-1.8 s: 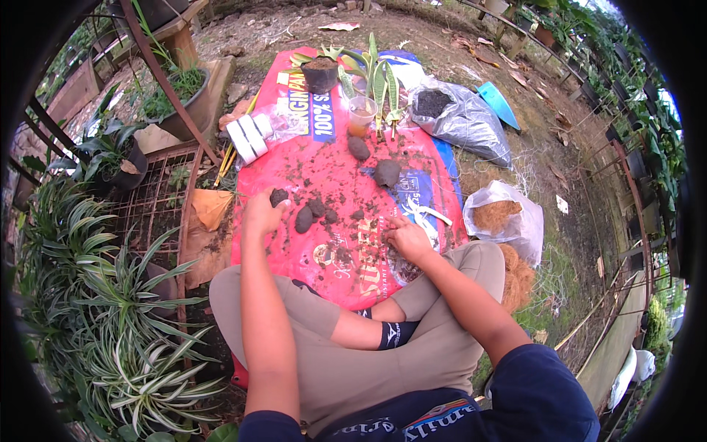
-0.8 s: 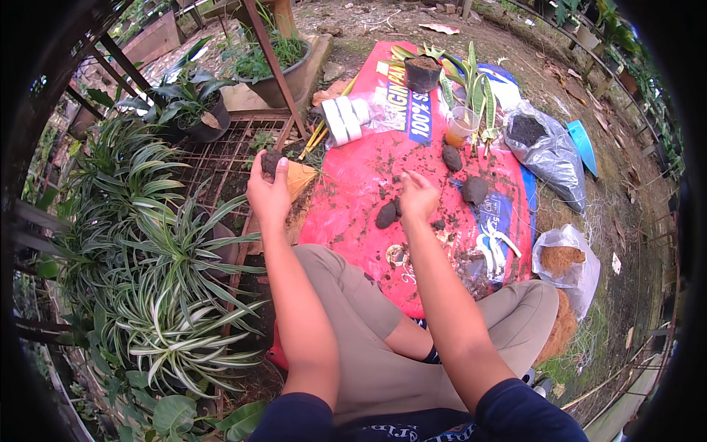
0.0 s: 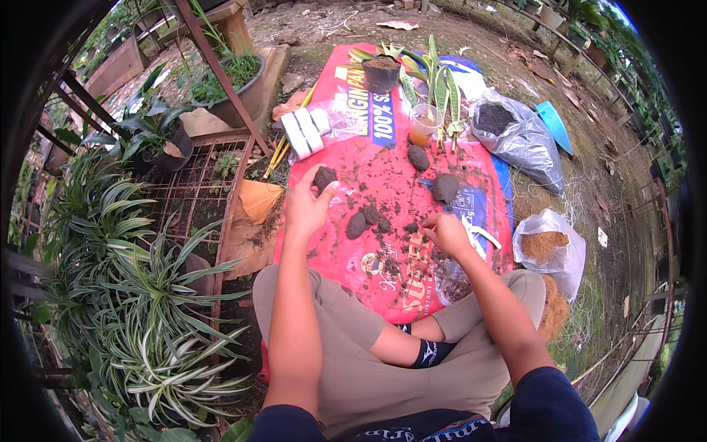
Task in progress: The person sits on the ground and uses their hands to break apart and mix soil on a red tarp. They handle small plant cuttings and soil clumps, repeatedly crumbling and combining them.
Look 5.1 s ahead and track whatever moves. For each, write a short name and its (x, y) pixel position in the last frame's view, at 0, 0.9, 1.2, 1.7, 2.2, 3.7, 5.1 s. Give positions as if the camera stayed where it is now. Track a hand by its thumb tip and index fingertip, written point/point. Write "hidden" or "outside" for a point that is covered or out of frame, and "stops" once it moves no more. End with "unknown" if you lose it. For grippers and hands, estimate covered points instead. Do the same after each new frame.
rough dark soil clump: (325, 178) (316, 185) (317, 182) (316, 183) (321, 186) (321, 186) (270, 178)
left hand: (334, 186)/(323, 170) (327, 191)/(315, 174) (327, 189)/(314, 172) (328, 190)/(313, 173) (331, 194)/(318, 177) (331, 194)/(317, 176) (279, 175)/(271, 169)
right hand: (424, 232)/(424, 227) (377, 224)/(380, 215) (386, 221)/(387, 220) (409, 218)/(414, 216) (391, 232)/(399, 231) (437, 227)/(439, 225) (382, 251)/(382, 243)

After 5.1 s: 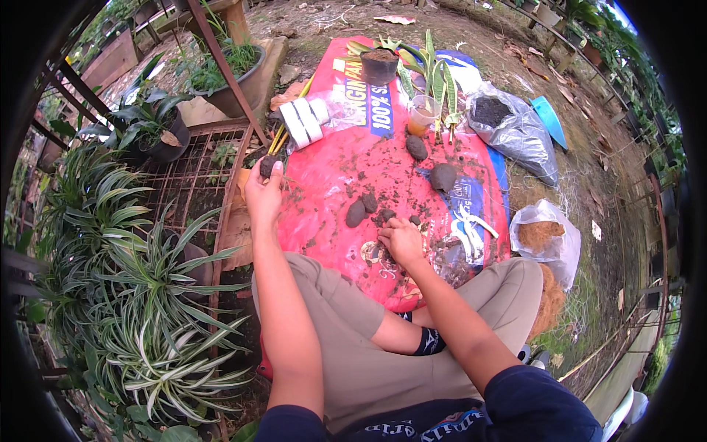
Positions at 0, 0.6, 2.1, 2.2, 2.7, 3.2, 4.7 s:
rough dark soil clump: (270, 166) (273, 166) (278, 169) (280, 169) (282, 169) (284, 168) (257, 169)
left hand: (279, 163)/(270, 157) (282, 163)/(273, 157) (290, 167)/(283, 160) (292, 166)/(284, 160) (292, 168)/(287, 162) (294, 167)/(287, 160) (267, 166)/(259, 163)
right hand: (381, 240)/(381, 232) (396, 234)/(396, 233) (384, 256)/(386, 255) (376, 263)/(380, 259) (379, 263)/(381, 261) (410, 242)/(411, 242) (366, 244)/(357, 237)

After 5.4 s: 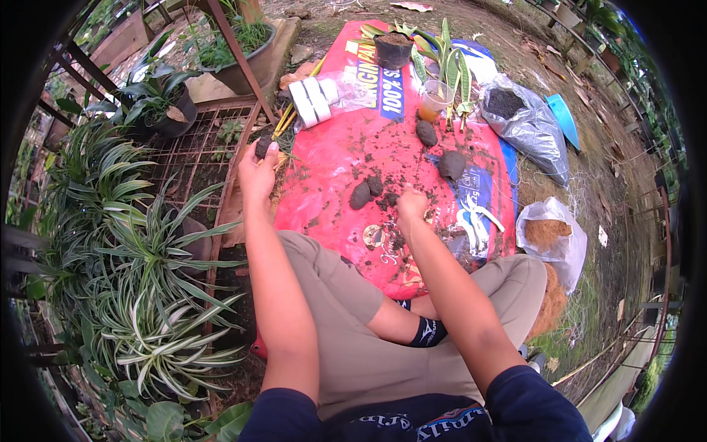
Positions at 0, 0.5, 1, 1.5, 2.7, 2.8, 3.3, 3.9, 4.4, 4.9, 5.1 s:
rough dark soil clump: (264, 147) (267, 150) (305, 150) (381, 176) (404, 194) stops
left hand: (276, 145)/(266, 140) (277, 146)/(268, 142) (316, 155)/(307, 143) (376, 183)/(368, 167) (391, 188)/(393, 181) (393, 187)/(392, 183) (403, 185)/(403, 181) (268, 154)/(258, 149) (408, 159)/(399, 151) (326, 134)/(313, 130) (291, 163)/(273, 153)
right hand: (396, 184)/(394, 185) (374, 258)/(365, 250) (410, 211)/(405, 196) (418, 201)/(420, 192) (417, 196)/(418, 192) (416, 196)/(417, 192) (421, 191)/(420, 191) (426, 179)/(427, 185) (466, 168)/(464, 171) (466, 172)/(466, 170) (460, 170)/(461, 167)

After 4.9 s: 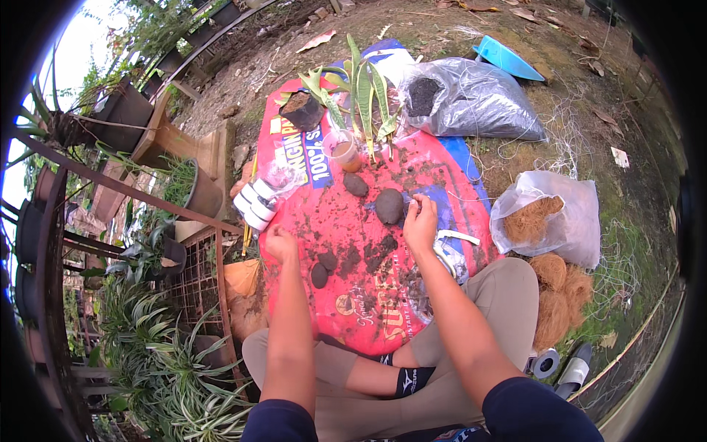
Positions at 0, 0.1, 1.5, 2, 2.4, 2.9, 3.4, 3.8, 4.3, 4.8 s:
small rounded soil clump: (328, 261) (328, 261) (290, 236) (288, 235) (288, 239) (283, 242) (274, 248) (282, 252) (294, 257) (299, 268)
left hand: (281, 227)/(272, 226) (267, 262)/(250, 259) (283, 227)/(297, 230) (282, 226)/(295, 228) (280, 229)/(294, 231) (276, 233)/(287, 232) (266, 238)/(278, 235) (282, 242)/(292, 237) (291, 249)/(298, 245) (308, 264)/(307, 256)
right hand: (414, 202)/(416, 197) (405, 204)/(408, 198) (341, 252)/(342, 242) (356, 239)/(360, 237) (346, 255)/(348, 252) (362, 248)/(361, 246) (306, 247)/(309, 225) (296, 261)/(289, 250) (310, 239)/(311, 233) (309, 258)/(308, 251)

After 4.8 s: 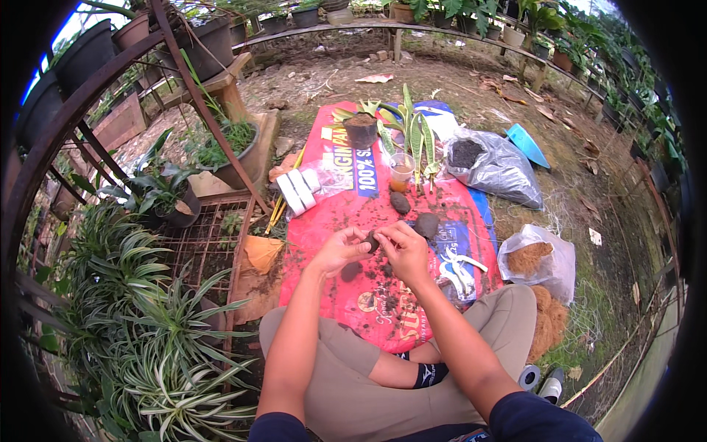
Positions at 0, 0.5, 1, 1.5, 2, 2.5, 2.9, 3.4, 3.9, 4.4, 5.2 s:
small rounded soil clump: (372, 241) (383, 251) (391, 251) (396, 266) (386, 261) (387, 262) (383, 259) (380, 259) (295, 239) (326, 237) (401, 252)
left hand: (367, 246)/(364, 240) (381, 265)/(376, 255) (386, 254)/(388, 240) (387, 262)/(390, 252) (382, 258)/(384, 249) (380, 258)/(383, 251) (378, 256)/(379, 247) (377, 255)/(374, 245) (285, 237)/(285, 232) (320, 232)/(317, 226) (401, 249)/(399, 248)
right hand: (379, 237)/(380, 231) (390, 260)/(390, 253) (425, 238)/(424, 237) (398, 261)/(399, 256) (409, 249)/(409, 249) (401, 256)/(403, 255) (400, 255)/(397, 257) (401, 255)/(410, 250) (365, 299)/(355, 286) (404, 278)/(405, 270) (402, 262)/(404, 244)

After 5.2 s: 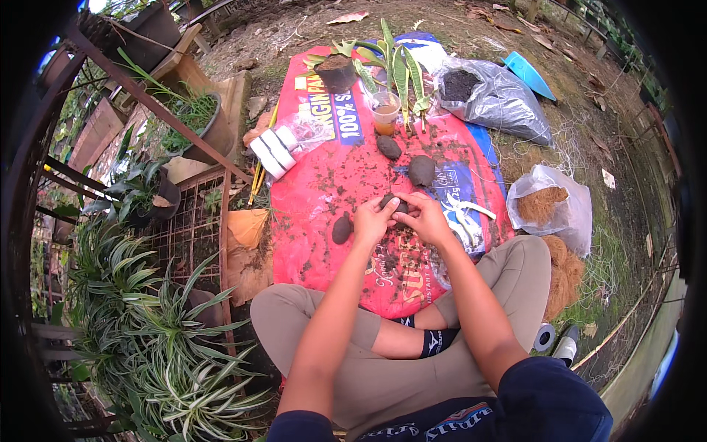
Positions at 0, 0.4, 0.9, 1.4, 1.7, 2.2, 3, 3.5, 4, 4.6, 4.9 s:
small rounded soil clump: (394, 206) (407, 196) stops
oblong dark soil clump: (342, 230) (342, 230) (344, 227) (345, 225) (349, 223) stops
left hand: (395, 201)/(394, 198) (387, 221)/(384, 198) (365, 221)/(359, 200) (345, 236)/(335, 227) (354, 238)/(339, 230) (362, 238)/(347, 230) stops
right hand: (398, 216)/(397, 195) (410, 209)/(413, 194) (399, 221)/(405, 219) (419, 198)/(422, 200) (418, 202)/(420, 199) (413, 211)/(411, 211) (414, 206)/(415, 203) (424, 202)/(426, 199) (423, 215)/(427, 207) (419, 191)/(418, 190) (418, 213)/(419, 210)

